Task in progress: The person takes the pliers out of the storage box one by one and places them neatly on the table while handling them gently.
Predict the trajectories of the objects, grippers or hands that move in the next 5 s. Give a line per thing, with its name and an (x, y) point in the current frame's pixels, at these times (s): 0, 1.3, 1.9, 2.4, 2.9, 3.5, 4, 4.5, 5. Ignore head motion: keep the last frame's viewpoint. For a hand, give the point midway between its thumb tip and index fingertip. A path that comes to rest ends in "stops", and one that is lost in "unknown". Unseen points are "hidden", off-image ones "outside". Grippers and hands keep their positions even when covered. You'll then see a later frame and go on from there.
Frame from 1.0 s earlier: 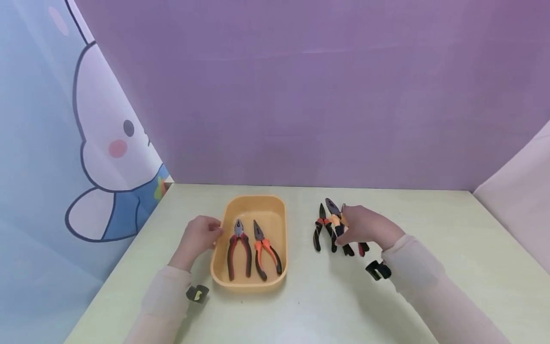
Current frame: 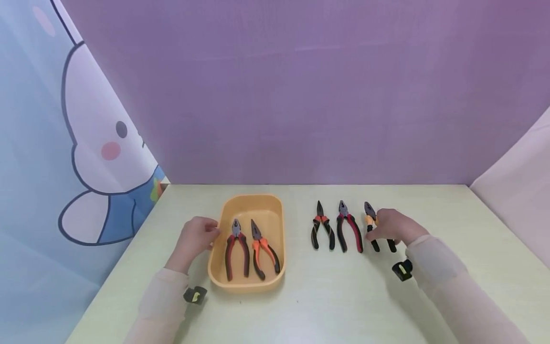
right hand: (372, 236) (370, 236) (369, 237) (369, 241) (371, 239) (344, 235) (306, 229) (274, 240) (263, 241)

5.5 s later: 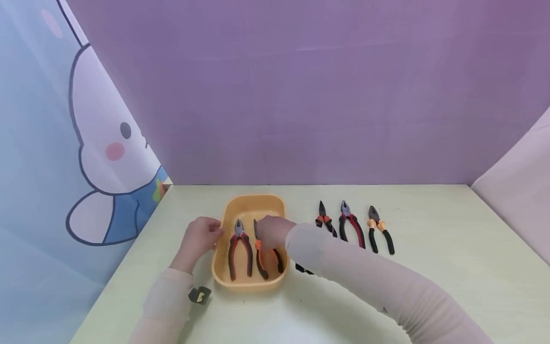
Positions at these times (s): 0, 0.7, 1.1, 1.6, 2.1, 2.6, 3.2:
orange and black long-nose pliers: (266, 248) (265, 249) (264, 249) (264, 250) (263, 250) (261, 241) (263, 232)
right hand: (262, 250) (257, 264) (257, 265) (258, 264) (256, 266) (255, 256) (258, 245)

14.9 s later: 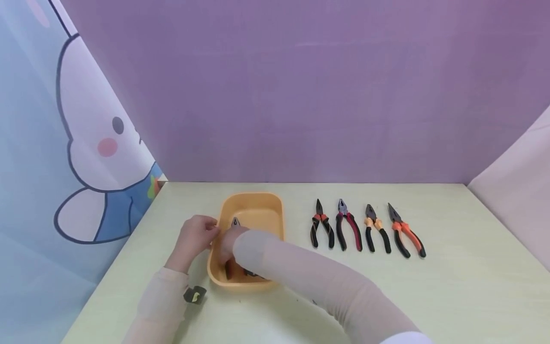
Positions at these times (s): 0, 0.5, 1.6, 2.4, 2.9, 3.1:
red and black combination pliers: hidden (238, 244) (242, 237) (245, 227) (259, 217) (273, 215)

